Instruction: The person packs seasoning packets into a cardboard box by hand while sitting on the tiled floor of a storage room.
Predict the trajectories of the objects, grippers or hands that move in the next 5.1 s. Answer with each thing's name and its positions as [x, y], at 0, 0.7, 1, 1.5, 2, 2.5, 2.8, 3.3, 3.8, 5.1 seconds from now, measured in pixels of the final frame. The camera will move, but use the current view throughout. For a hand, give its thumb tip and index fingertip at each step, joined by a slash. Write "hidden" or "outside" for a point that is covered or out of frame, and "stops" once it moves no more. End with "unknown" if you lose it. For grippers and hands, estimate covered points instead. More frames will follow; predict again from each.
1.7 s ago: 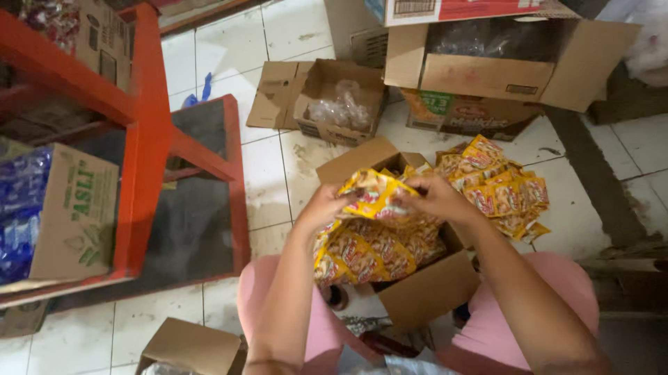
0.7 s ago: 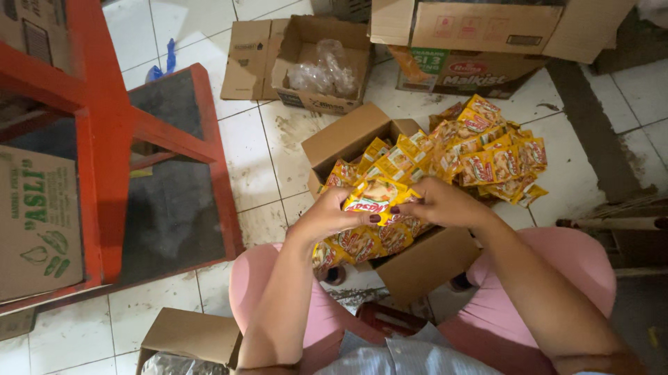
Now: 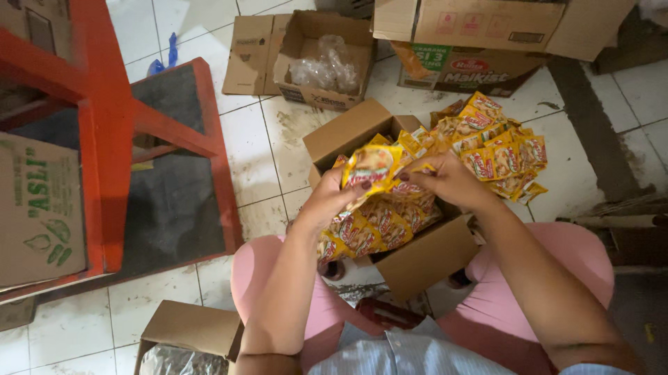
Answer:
sheet of linked yellow Masako seasoning packets: [378, 203] [378, 206] [385, 174] [463, 153] [415, 203] [416, 216] [409, 212] [404, 214] [414, 214] [413, 216]
left hand: [370, 191]/[371, 172] [363, 187]/[369, 176] [340, 148]/[350, 131] outside [394, 142]/[410, 126] [386, 166]/[395, 153] [392, 173]/[390, 156] [394, 178]/[393, 169] [397, 178]/[400, 168] [391, 182]/[394, 165]
right hand: [410, 179]/[404, 176] [405, 157]/[414, 124] [451, 147]/[474, 102] [482, 136]/[557, 55] [435, 162]/[439, 117] [424, 176]/[426, 163] [417, 175]/[416, 171] [416, 179]/[424, 176] [426, 181]/[431, 179] [421, 175]/[424, 174]

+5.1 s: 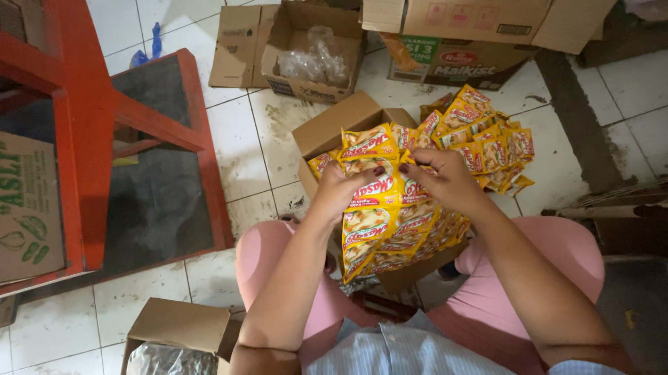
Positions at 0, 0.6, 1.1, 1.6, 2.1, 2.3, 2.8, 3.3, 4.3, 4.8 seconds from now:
sheet of linked yellow Masako seasoning packets: [397, 210] [396, 208] [398, 203] [397, 205] [399, 202] [399, 200] [398, 193] [390, 193] stops
left hand: [374, 176]/[377, 159] [371, 170]/[372, 153] [379, 181]/[376, 165] [379, 174]/[380, 163] [375, 174]/[376, 157] [377, 171]/[377, 154] [372, 162]/[372, 153] [368, 159]/[370, 154] [376, 175]/[378, 162] [378, 172]/[378, 160]
right hand: [404, 169]/[408, 169] [403, 188]/[398, 156] [401, 182]/[404, 160] [402, 179]/[398, 164] [403, 174]/[398, 161] [403, 169]/[399, 156] [413, 152]/[422, 123] [389, 182]/[400, 142] [399, 178]/[394, 176] [397, 200]/[393, 176]

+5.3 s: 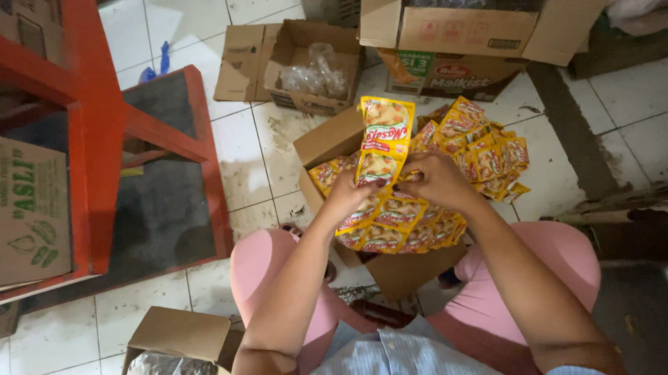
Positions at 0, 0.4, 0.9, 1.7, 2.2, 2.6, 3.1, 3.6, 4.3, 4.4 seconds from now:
left hand: [379, 188]/[382, 178] [376, 177]/[378, 169] [377, 172]/[375, 153] [374, 176]/[373, 158] [377, 188]/[381, 174] [374, 178]/[380, 170] [375, 177]/[380, 167] [381, 195]/[384, 171] [375, 178]/[369, 158] [375, 181]/[371, 164]
right hand: [402, 189]/[395, 173] [402, 185]/[398, 175] [414, 161]/[420, 136] [397, 192]/[400, 188] [400, 191]/[401, 190] [405, 186]/[401, 184] [403, 196]/[397, 180] [417, 179]/[412, 163] [389, 201]/[399, 192] [389, 201]/[398, 197]

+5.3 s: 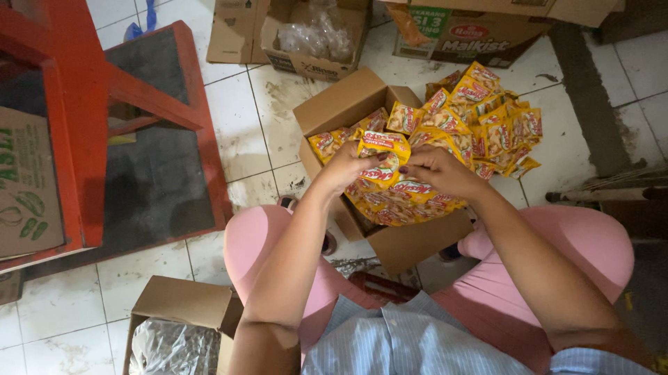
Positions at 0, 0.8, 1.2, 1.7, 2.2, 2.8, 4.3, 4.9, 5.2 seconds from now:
left hand: [380, 161]/[385, 154] [392, 158]/[391, 148] [393, 159]/[391, 149] [391, 184]/[393, 173] [391, 178]/[394, 168] [386, 173]/[393, 164] [370, 157]/[367, 139] [377, 159]/[377, 143] [384, 160]/[385, 153]
right hand: [403, 173]/[401, 172] [409, 167]/[407, 165] [411, 173]/[408, 175] [429, 175]/[421, 171] [413, 191]/[403, 177] [412, 195]/[403, 190] [413, 158]/[422, 127] [405, 174]/[410, 179] [403, 172]/[404, 177]

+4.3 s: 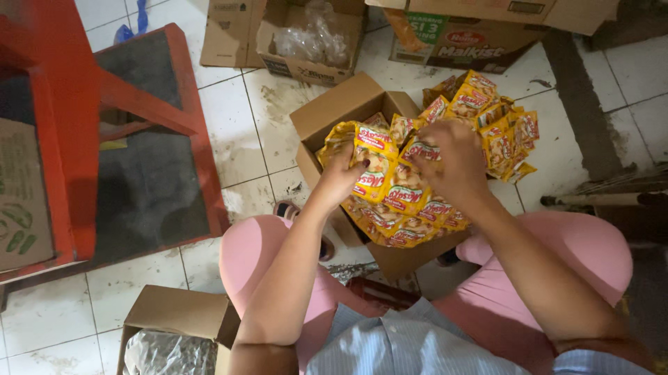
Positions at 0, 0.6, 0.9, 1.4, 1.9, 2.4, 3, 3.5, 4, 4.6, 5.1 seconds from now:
sheet of linked yellow Masako seasoning packets: [399, 185] [409, 189] [407, 191] [407, 193] [405, 192] [406, 190] [403, 195] [404, 171] [390, 185] [376, 184] [379, 174]
left hand: [368, 162]/[365, 143] [375, 164]/[375, 148] [382, 164]/[383, 158] [384, 160]/[381, 153] [386, 160]/[377, 156] [386, 171]/[381, 160] [385, 170]/[377, 150] [385, 220]/[375, 187] [379, 186]/[358, 184] [369, 153]/[376, 148] [371, 154]/[374, 146]
right hand: [412, 164]/[421, 133] [403, 179]/[408, 184] [401, 177]/[403, 181] [399, 190]/[399, 173] [395, 191]/[401, 186] [400, 187]/[400, 183] [411, 187]/[402, 182] [454, 211]/[441, 213] [427, 171]/[424, 165] [385, 191]/[409, 161] [384, 180]/[415, 133]

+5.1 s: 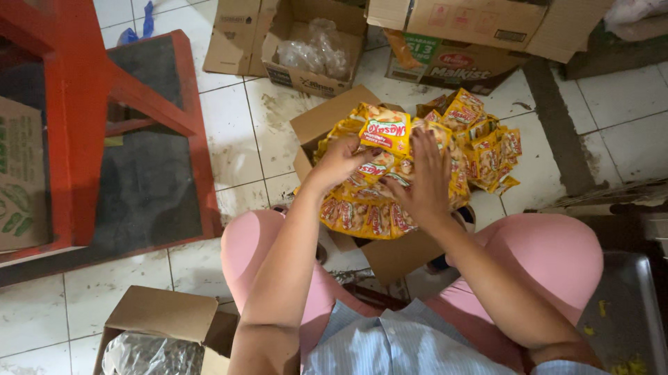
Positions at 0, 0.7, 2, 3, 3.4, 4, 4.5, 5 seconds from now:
left hand: [373, 156]/[375, 149] [381, 179]/[385, 160] [370, 162]/[363, 149] [368, 154]/[367, 146] [368, 151]/[371, 140] [374, 167]/[376, 164] [376, 166]/[360, 165] [366, 168]/[355, 157]
right hand: [386, 181]/[417, 136] [395, 184]/[406, 185] [420, 166]/[417, 160] [388, 189]/[410, 161] [380, 179]/[391, 154] [391, 187]/[390, 186] [395, 191]/[388, 187] [414, 172]/[409, 167]

